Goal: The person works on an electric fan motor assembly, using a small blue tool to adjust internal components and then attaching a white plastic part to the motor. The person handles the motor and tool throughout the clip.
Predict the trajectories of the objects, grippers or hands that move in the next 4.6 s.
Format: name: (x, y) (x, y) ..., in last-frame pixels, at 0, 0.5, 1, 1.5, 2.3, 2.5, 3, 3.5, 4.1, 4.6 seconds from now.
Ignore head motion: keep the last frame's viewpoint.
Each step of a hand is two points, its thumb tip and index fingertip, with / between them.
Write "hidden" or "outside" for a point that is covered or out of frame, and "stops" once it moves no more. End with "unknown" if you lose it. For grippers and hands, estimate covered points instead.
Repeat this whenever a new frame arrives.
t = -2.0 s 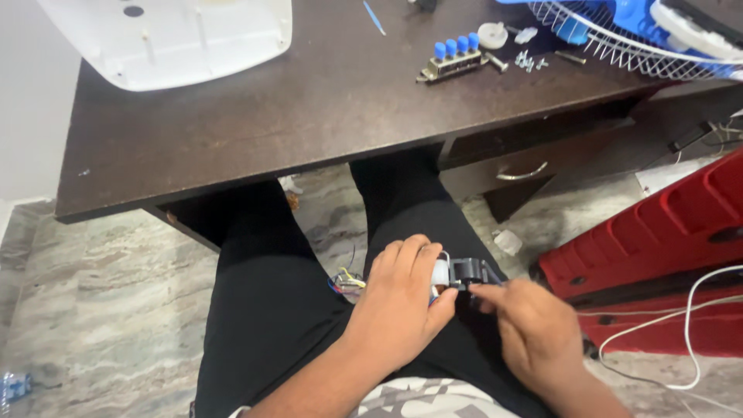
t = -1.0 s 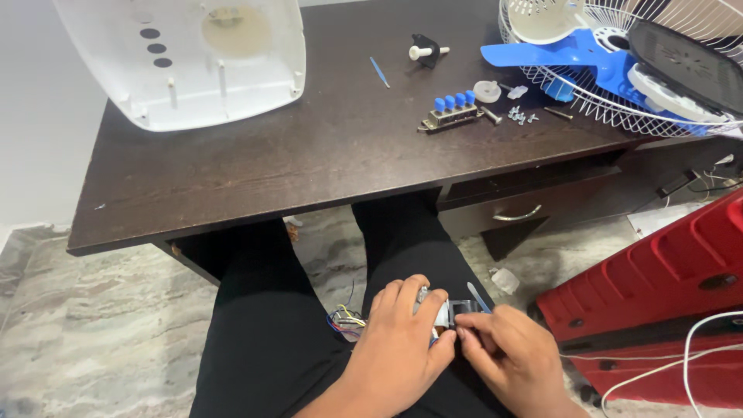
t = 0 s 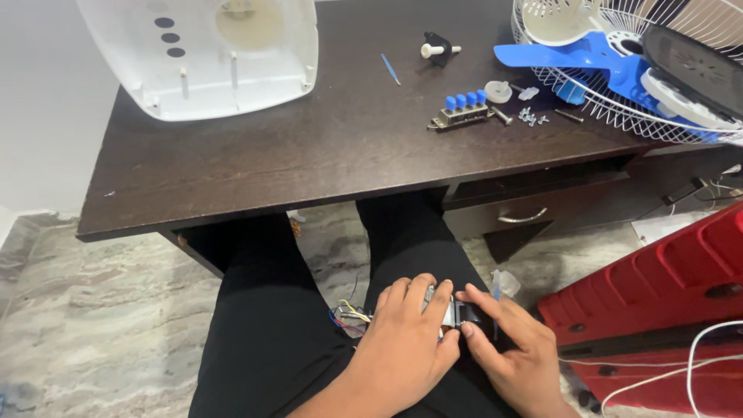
metal fan motor assembly with white bracket: (430, 317) (430, 318) (427, 314) (425, 310) (424, 310) (424, 310) (414, 316) (402, 319) stops
small blue screwdriver: (496, 296) (495, 295) (493, 293) (478, 291) (478, 294) (482, 294) (528, 321) (443, 268) (426, 275) (423, 280)
left hand: (454, 339)/(445, 284) (452, 338)/(444, 288) (455, 342)/(442, 286) (451, 337)/(441, 290) (451, 335)/(440, 292) (450, 333)/(443, 285) (422, 315)/(423, 280) (406, 308)/(415, 282) stops
right hand: (465, 328)/(471, 287) (467, 330)/(469, 286) (463, 329)/(466, 311) (461, 326)/(465, 315) (460, 327)/(467, 318) (463, 327)/(468, 311) (508, 307)/(511, 264) (442, 263)/(455, 218) (429, 270)/(445, 235) (428, 273)/(446, 241)

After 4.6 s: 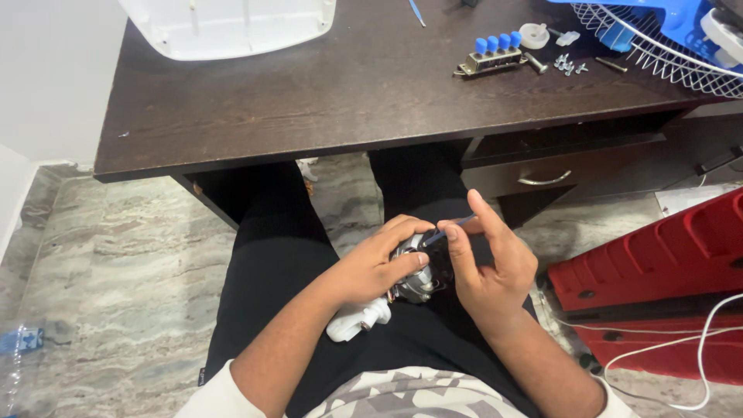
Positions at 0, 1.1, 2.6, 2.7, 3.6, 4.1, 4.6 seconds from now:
small blue screwdriver: (446, 231) (435, 230) (429, 218) (425, 221) (420, 221) (425, 221) (417, 215)
left hand: (425, 261)/(435, 236) (423, 240)/(426, 238) (399, 220)/(414, 219) (398, 221)/(413, 220) (411, 238)/(419, 233) stops
right hand: (450, 225)/(472, 192) (449, 228)/(438, 204) (435, 211)/(435, 195) (433, 212)/(433, 196) (424, 216)/(424, 217) (422, 203)/(439, 225) (408, 204)/(435, 231)

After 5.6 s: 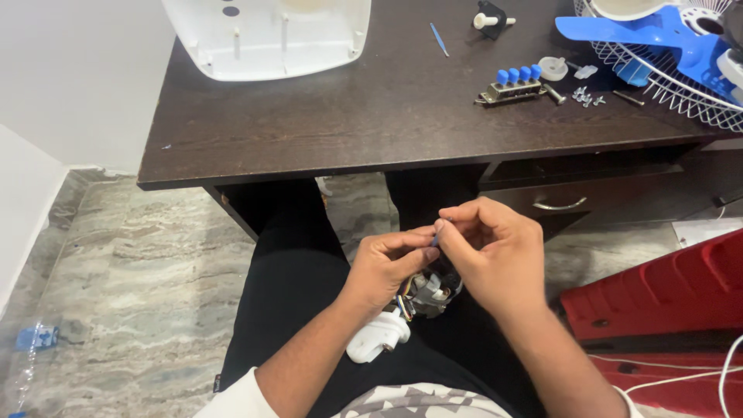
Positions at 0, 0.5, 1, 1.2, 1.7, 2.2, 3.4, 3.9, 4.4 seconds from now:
left hand: (432, 252)/(438, 240) (416, 259)/(437, 231) (425, 247)/(436, 237) (426, 243)/(438, 237) (426, 244)/(438, 238) (425, 242)/(435, 237) (404, 225)/(436, 222) (411, 240)/(427, 205) (417, 236)/(436, 220)
right hand: (443, 223)/(444, 217) (449, 230)/(448, 227) (440, 229)/(444, 227) (437, 227)/(441, 220) (438, 235)/(441, 230) (435, 236)/(436, 228) (453, 235)/(455, 226) (457, 234)/(465, 220) (449, 234)/(458, 225)

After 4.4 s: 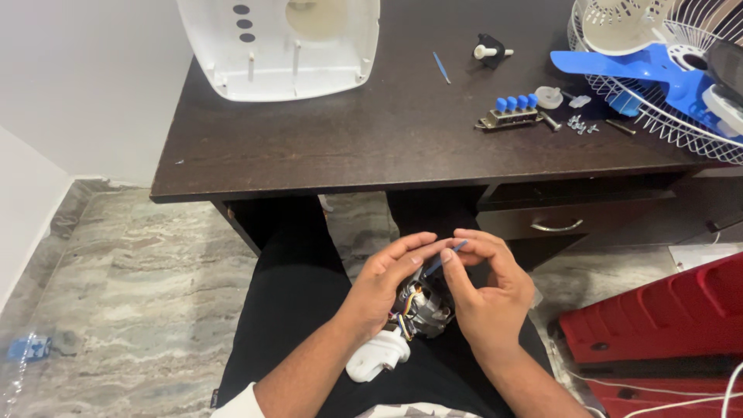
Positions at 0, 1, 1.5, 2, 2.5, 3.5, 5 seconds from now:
left hand: (417, 255)/(435, 240) (423, 258)/(440, 251) (420, 256)/(433, 251) (420, 262)/(438, 256) (425, 262)/(441, 255) (416, 257)/(430, 242) (426, 263)/(441, 261)
right hand: (448, 254)/(456, 245) (441, 256)/(448, 250) (436, 264)/(444, 260) (436, 260)/(446, 254) (439, 259)/(443, 253) (443, 257)/(444, 253) (441, 257)/(438, 249)

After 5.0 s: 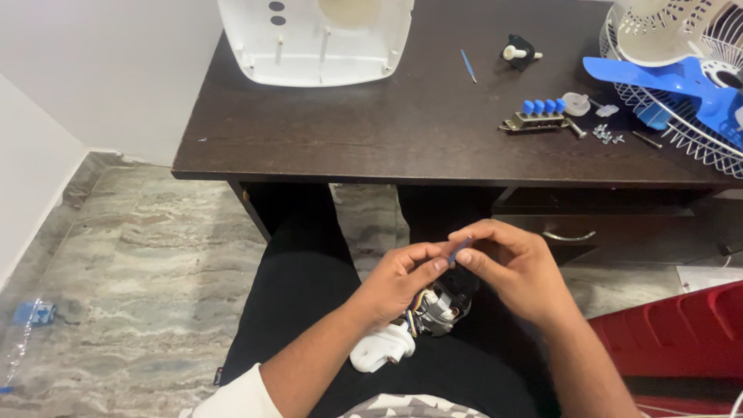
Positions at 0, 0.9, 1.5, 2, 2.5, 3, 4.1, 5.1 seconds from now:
left hand: (444, 260)/(458, 259) (427, 251)/(450, 239) (430, 248)/(452, 249) (434, 252)/(451, 246) (435, 252)/(452, 259) (431, 249)/(447, 239) (445, 263)/(453, 260) (442, 261)/(453, 262)
right hand: (461, 255)/(458, 247) (449, 265)/(454, 259) (455, 257)/(460, 254) (458, 261)/(458, 253) (462, 262)/(464, 253) (463, 262)/(467, 257) (458, 258)/(448, 243) (450, 255)/(448, 252)

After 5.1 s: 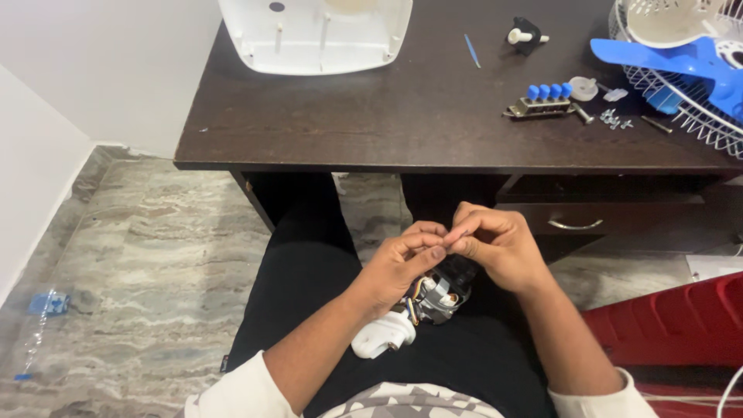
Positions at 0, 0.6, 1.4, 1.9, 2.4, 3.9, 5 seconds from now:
small blue screwdriver: (448, 247) (449, 238) (451, 241) (447, 240) (451, 234) (445, 227) (444, 234)
left hand: (444, 250)/(456, 252) (437, 246)/(450, 237) (442, 245)/(458, 239) (433, 241)/(451, 234) (437, 246)/(450, 241) (434, 243)/(447, 238) (435, 244)/(448, 235)
right hand: (452, 244)/(450, 242) (449, 233)/(454, 234) (452, 240)/(451, 237) (453, 241)/(449, 230) (444, 235)/(447, 230) (440, 229)/(444, 227) (446, 234)/(443, 229)

